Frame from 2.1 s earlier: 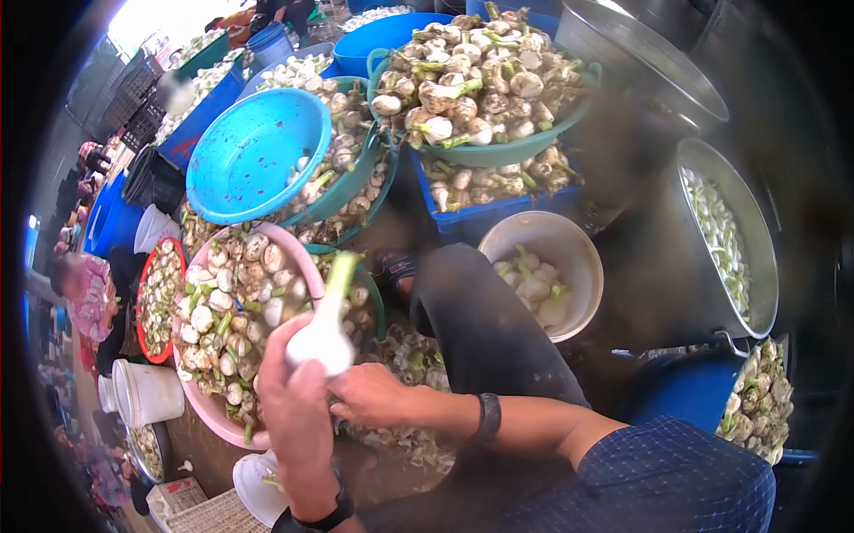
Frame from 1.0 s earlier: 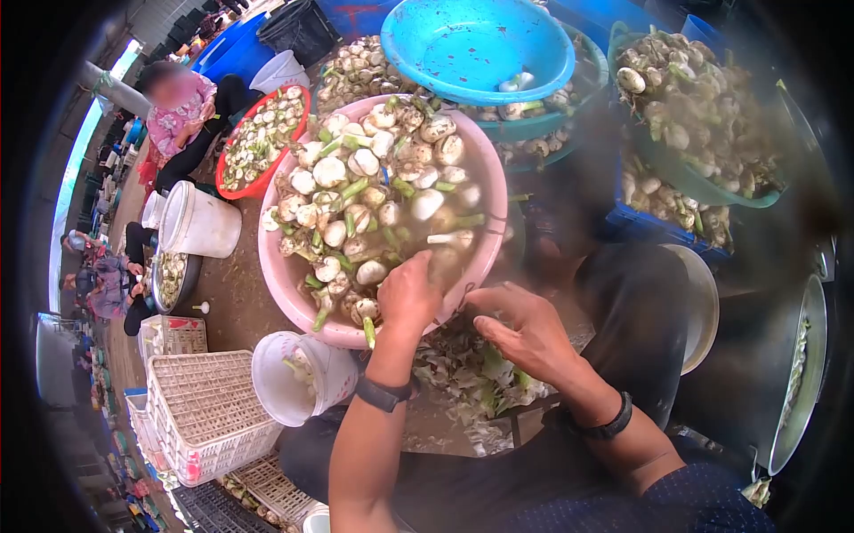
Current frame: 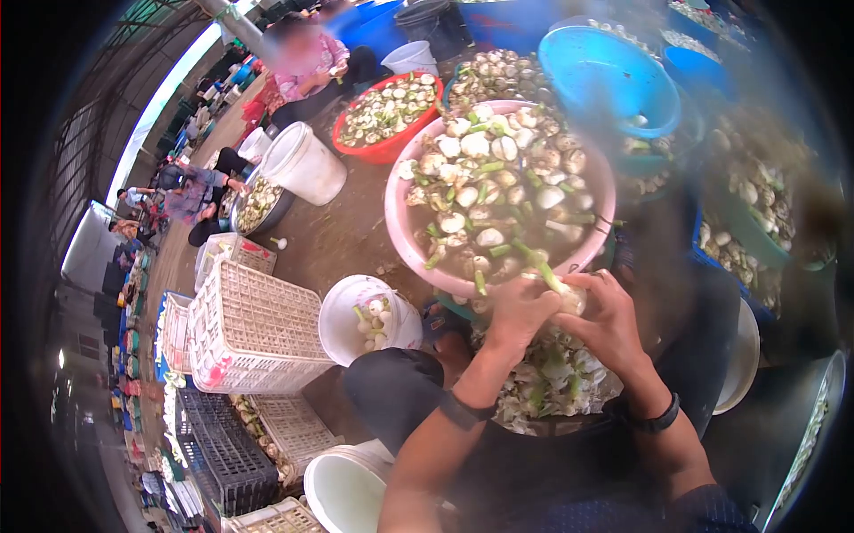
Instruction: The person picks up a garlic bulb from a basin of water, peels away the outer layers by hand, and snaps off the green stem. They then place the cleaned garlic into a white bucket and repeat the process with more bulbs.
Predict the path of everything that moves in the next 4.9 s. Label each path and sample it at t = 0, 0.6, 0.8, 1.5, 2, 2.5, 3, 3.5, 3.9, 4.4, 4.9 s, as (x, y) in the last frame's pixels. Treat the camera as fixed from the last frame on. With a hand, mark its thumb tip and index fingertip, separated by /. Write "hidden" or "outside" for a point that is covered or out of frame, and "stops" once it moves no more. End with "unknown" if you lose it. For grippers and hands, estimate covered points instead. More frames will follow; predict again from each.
garlic bulb with green stem: (564, 294) (569, 293) (582, 283) (573, 280) (578, 291) (572, 289) (590, 274) (551, 283) (555, 294) (555, 302) (557, 282)
left hand: (557, 297)/(563, 285) (556, 283)/(564, 279) (573, 273)/(581, 274) (561, 284)/(551, 287) (554, 288)/(545, 286) (555, 293)/(545, 299) (551, 314)/(545, 282) (556, 305)/(545, 263) (554, 314)/(556, 273) (540, 315)/(564, 280) (559, 292)/(557, 266)
right hand: (558, 321)/(570, 278) (562, 311)/(569, 272) (576, 299)/(584, 268) (594, 273)/(566, 268) (597, 280)/(560, 287) (571, 297)/(579, 276) (601, 272)/(596, 261) (572, 297)/(570, 284) (581, 290)/(576, 298) (622, 256)/(619, 250) (569, 303)/(549, 320)

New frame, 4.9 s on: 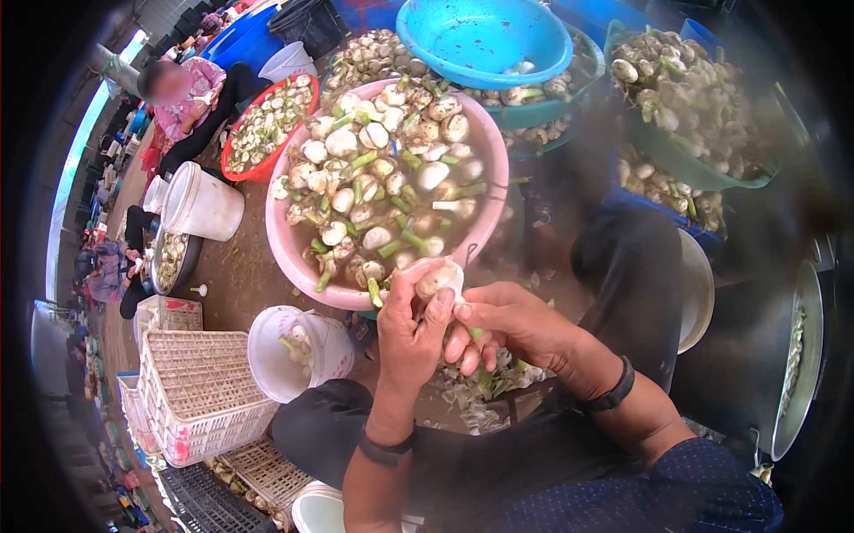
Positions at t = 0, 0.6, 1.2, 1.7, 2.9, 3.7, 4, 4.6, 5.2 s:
garlic bulb with green stem: (442, 282) (452, 277) (448, 275) (441, 288) (446, 362) (300, 324) (294, 339) hidden hidden
left hand: (447, 293)/(438, 263) (427, 287)/(422, 278) (427, 291)/(430, 265) (450, 309)/(439, 260) (437, 348)/(446, 336) (300, 292)/(307, 290) (263, 319)/(259, 308) (438, 249)/(426, 224) (450, 314)/(450, 275)
right hand: (461, 305)/(445, 327) (460, 302)/(458, 320) (468, 296)/(458, 315) (467, 292)/(462, 316) (529, 289)/(524, 304) (480, 333)/(472, 323) (465, 336)/(457, 329) (466, 323)/(458, 323) (473, 318)/(459, 271)

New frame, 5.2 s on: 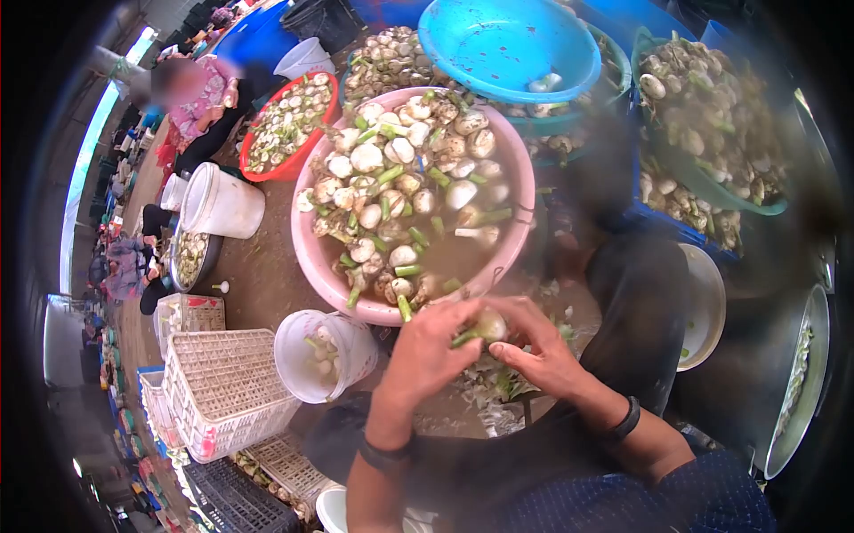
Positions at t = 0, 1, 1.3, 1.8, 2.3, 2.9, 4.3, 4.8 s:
garlic bulb with green stem: (487, 326) (491, 341) (492, 341) (500, 330) (505, 332) (504, 325) (510, 330) (515, 340)
left hand: (477, 341)/(478, 304) (480, 344)/(477, 330) (481, 342)/(478, 329) (483, 331)/(492, 318) (483, 329)/(495, 327) (485, 330)/(486, 331) (484, 344)/(484, 346) (449, 374)/(454, 360)
right hand: (498, 346)/(487, 303) (494, 365)/(497, 321) (493, 364)/(498, 321) (493, 354)/(508, 319) (505, 338)/(511, 326) (499, 340)/(500, 312) (508, 335)/(507, 308) (529, 323)/(502, 317)

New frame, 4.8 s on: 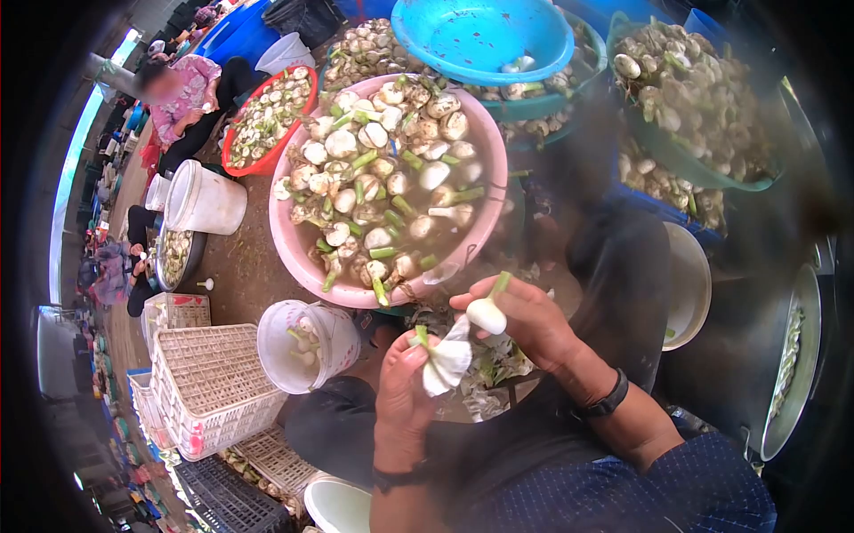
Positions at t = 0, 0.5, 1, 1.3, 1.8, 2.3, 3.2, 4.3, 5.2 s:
garlic bulb with green stem: (487, 313) (504, 311) (509, 310) (505, 320) (510, 317) (505, 340) (507, 335) (510, 351) (518, 328)
garlic bulb with green stem: hidden hidden (390, 235) (395, 243) (478, 311) (479, 331) (478, 328) (482, 321) (477, 318)
left hand: (421, 350)/(426, 336) (421, 318)/(407, 297) (397, 238)/(378, 232) (394, 253)/(379, 246) (466, 330)/(455, 305) (465, 323)/(465, 321) (458, 323)/(461, 323) (462, 314)/(470, 315) (447, 313)/(440, 322)
right hand: (500, 295)/(473, 290) (506, 288)/(493, 290) (502, 280)/(489, 294) (494, 289)/(478, 297) (475, 331)/(464, 291) (474, 360)/(467, 305) (474, 354)/(465, 302) (497, 314)/(467, 290) (499, 294)/(484, 288)

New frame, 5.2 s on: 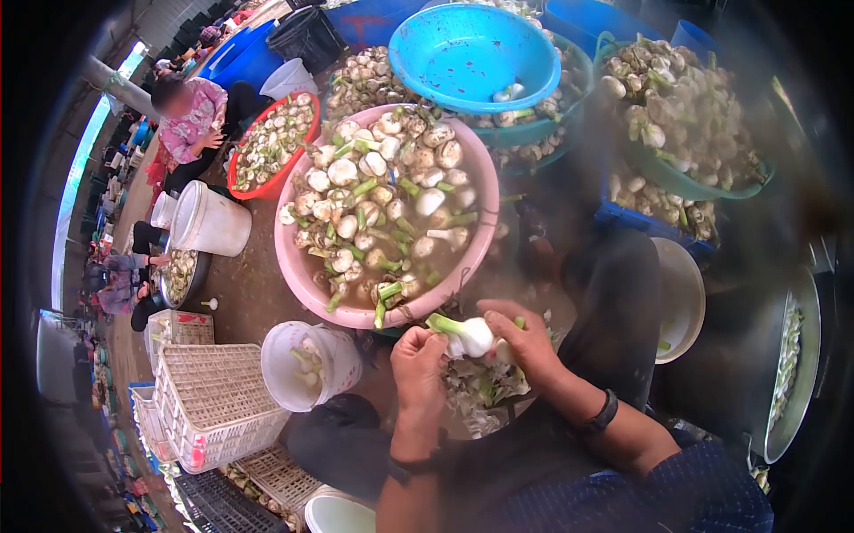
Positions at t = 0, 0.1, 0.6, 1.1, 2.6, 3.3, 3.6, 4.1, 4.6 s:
garlic bulb with green stem: (510, 345) (520, 332) (524, 338) (533, 332) (521, 334) (516, 344) (518, 344) (509, 354) (506, 352)
garlic bulb with green stem: (471, 336) (464, 330) (465, 326) (470, 322) (480, 318) (470, 328) (471, 332) (460, 330) (459, 331)
left hand: (443, 332)/(436, 340) (439, 334)/(434, 342) (438, 334)/(435, 338) (431, 356)/(427, 347) (437, 424)/(436, 422) (461, 350)/(455, 335) (455, 347)/(451, 340) (455, 347)/(443, 320) (449, 348)/(437, 329)
right hand: (490, 313)/(477, 308) (483, 325)/(486, 302) (482, 332)/(482, 316) (488, 330)/(484, 311) (506, 304)/(494, 300) (497, 314)/(499, 320) (500, 313)/(500, 318) (488, 325)/(490, 329) (487, 325)/(488, 330)

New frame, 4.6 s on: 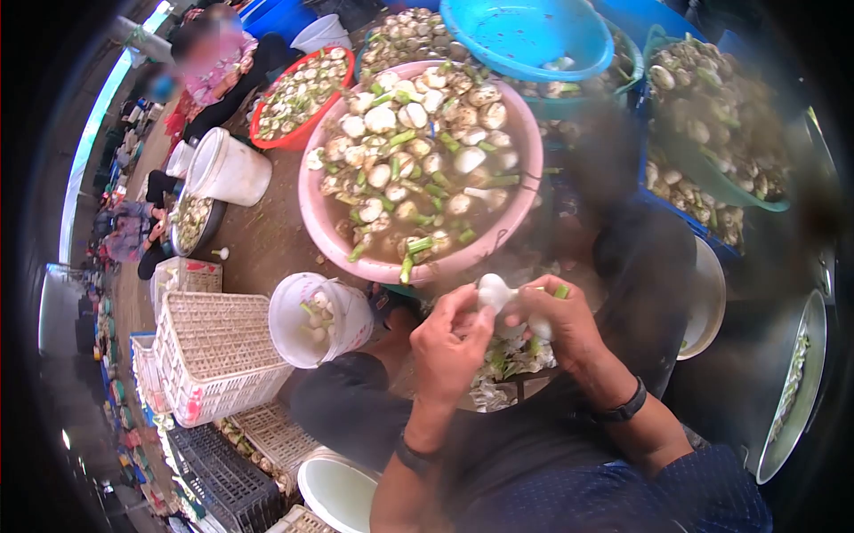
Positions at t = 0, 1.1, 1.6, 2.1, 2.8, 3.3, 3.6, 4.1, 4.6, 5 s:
garlic bulb with green stem: hidden hidden hidden hidden (474, 198) (488, 307) (500, 301) (529, 288) (515, 294) (514, 287)
left hand: (483, 309)/(472, 287) (372, 334)/(373, 322) (476, 195)/(451, 158) (453, 159)/(446, 164) (468, 188)/(466, 177) (469, 302)/(478, 296) (483, 290)/(491, 295) (513, 273)/(518, 271) (491, 282)/(500, 282) (492, 271)/(500, 261)
right hand: (525, 290)/(524, 296) (364, 309)/(364, 304) (523, 226)/(509, 230) (520, 229)/(506, 232) (498, 243)/(512, 195) (485, 336)/(481, 286) (493, 329)/(497, 283) (522, 309)/(522, 272) (508, 312)/(508, 275) (535, 289)/(514, 268)

